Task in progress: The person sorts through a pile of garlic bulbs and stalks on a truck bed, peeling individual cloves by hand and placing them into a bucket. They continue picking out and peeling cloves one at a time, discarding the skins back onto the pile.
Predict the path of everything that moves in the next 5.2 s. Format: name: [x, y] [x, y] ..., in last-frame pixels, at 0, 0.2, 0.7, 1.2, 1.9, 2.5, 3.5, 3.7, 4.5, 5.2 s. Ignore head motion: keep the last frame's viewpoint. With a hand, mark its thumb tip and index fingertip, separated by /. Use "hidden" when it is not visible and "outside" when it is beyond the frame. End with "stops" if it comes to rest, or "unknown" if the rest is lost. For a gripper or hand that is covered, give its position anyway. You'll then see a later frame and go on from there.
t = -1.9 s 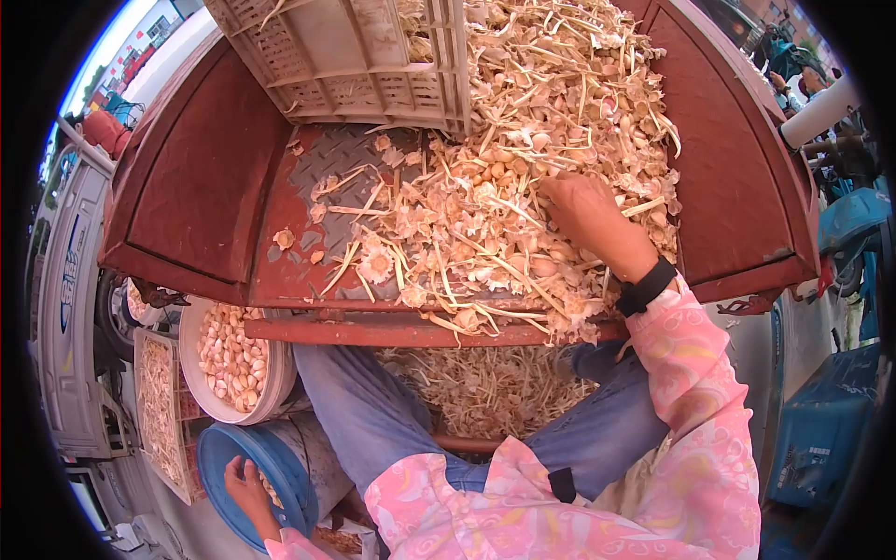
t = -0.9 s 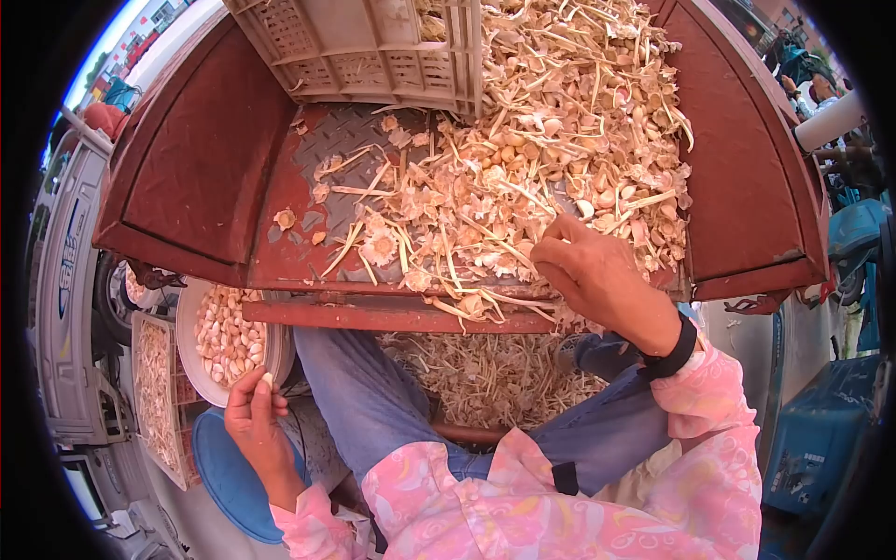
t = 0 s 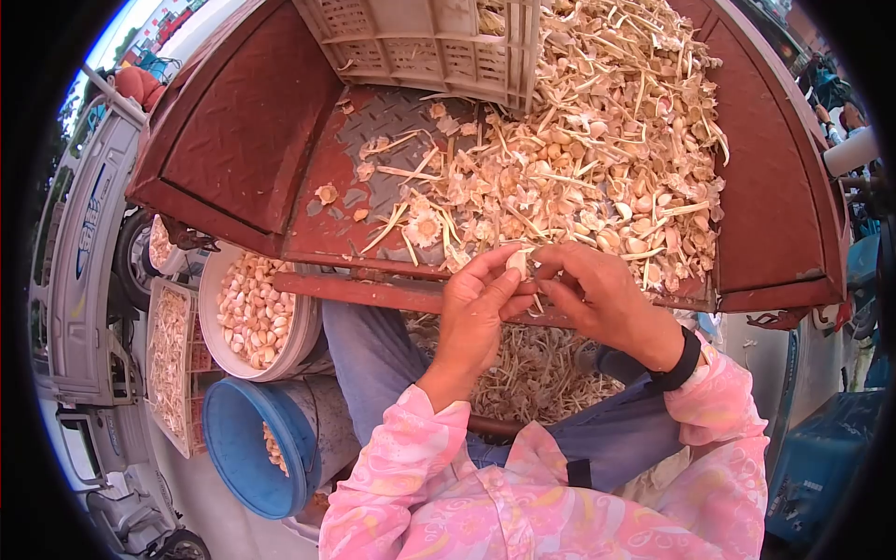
garlic clove with papery skin: [518, 262] [531, 280] [526, 278] [478, 287] [499, 288] [516, 289] [472, 314] [463, 320] hidden hidden
left hand: [514, 270]/[520, 247] [518, 278]/[535, 257] [513, 275]/[533, 266] [456, 284]/[477, 278] [533, 262]/[547, 262] [544, 275]/[544, 273] [257, 381]/[271, 369] [448, 282]/[486, 278] [213, 307]/[221, 282] [408, 271]/[440, 253]
right hand: [548, 289]/[542, 260] [543, 275]/[550, 261] [545, 252]/[555, 274] [609, 216]/[612, 214] [552, 278]/[555, 259] [573, 279]/[570, 274] [580, 245]/[582, 235] [580, 245]/[580, 227] [637, 234]/[639, 230] [583, 230]/[576, 216]

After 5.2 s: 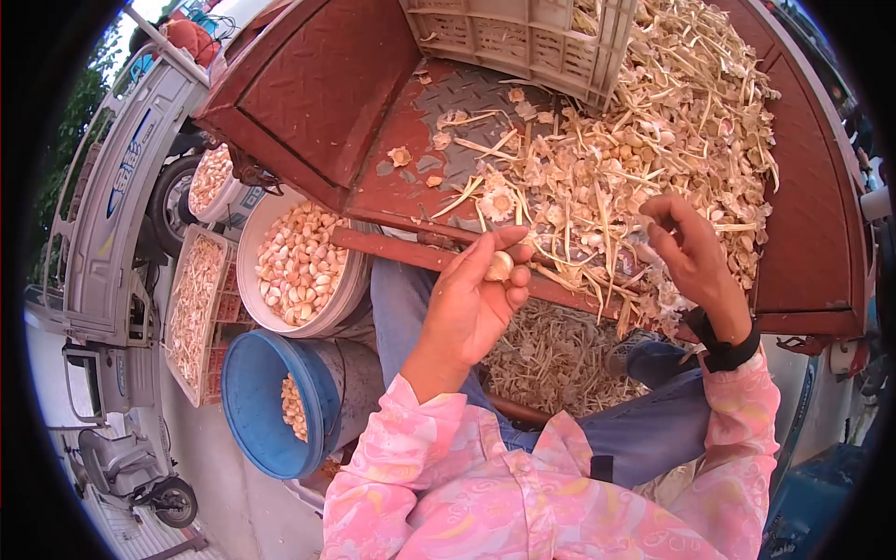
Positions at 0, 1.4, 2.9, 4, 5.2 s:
plump garlic clove: [498, 266] [619, 271] hidden hidden hidden
left hand: [492, 238]/[522, 226] [610, 264]/[609, 270] [626, 237]/[615, 215] [686, 553]/[723, 544] [589, 265]/[615, 265]
right hand: [653, 227]/[648, 214] [625, 282]/[635, 280] [661, 246]/[657, 233] [634, 228]/[632, 215] [625, 244]/[624, 227]

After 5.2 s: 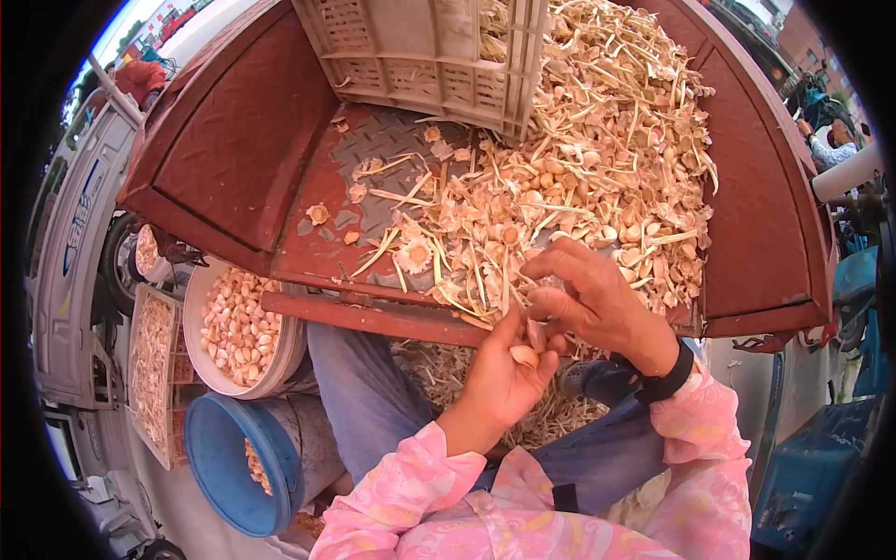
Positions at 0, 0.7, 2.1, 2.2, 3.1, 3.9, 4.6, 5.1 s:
slender white garlic clove: hidden hidden [561, 292] [567, 294] [553, 314] [557, 340] [524, 330] [516, 320]
yellowish garlic clove: hidden hidden hidden hidden [548, 269] [548, 269] [530, 344] hidden
left hand: [512, 308]/[539, 305] [283, 292]/[278, 271] [567, 305]/[568, 278] [566, 306]/[569, 267] [555, 313]/[516, 252] [555, 342]/[565, 266] [510, 305]/[548, 306] [541, 315]/[541, 297]
right hand: [543, 286]/[541, 268] [542, 256]/[543, 242] [595, 291]/[604, 284] [583, 303]/[589, 297] [570, 314]/[566, 299] [573, 340]/[578, 329] [551, 273]/[554, 262] [550, 296]/[551, 301]

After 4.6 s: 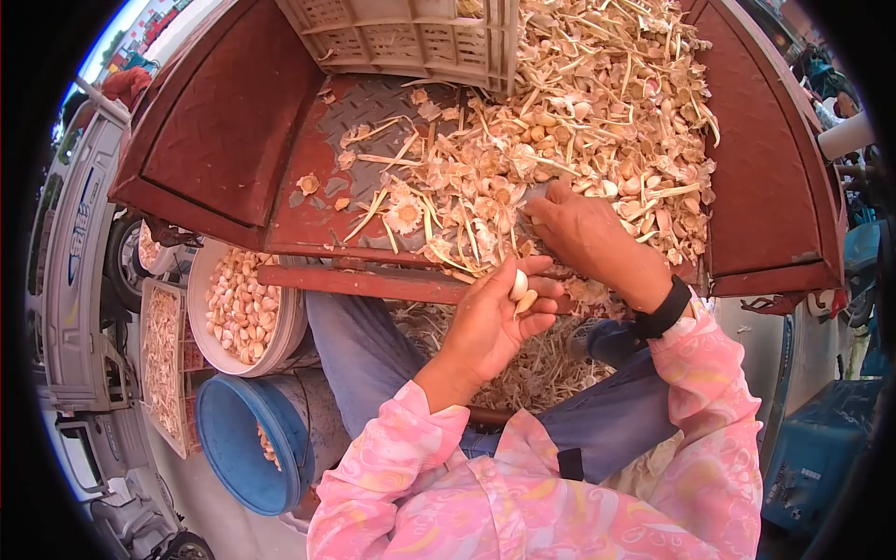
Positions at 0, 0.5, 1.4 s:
slender white garlic clove: [518, 286] [508, 275] [436, 313]
cream garlic clove: hidden [531, 258] [473, 312]
left hand: [502, 260]/[542, 261] [532, 268]/[534, 251] [455, 311]/[472, 313]
right hand: [545, 227]/[548, 215] [540, 248]/[543, 254] [558, 250]/[575, 249]

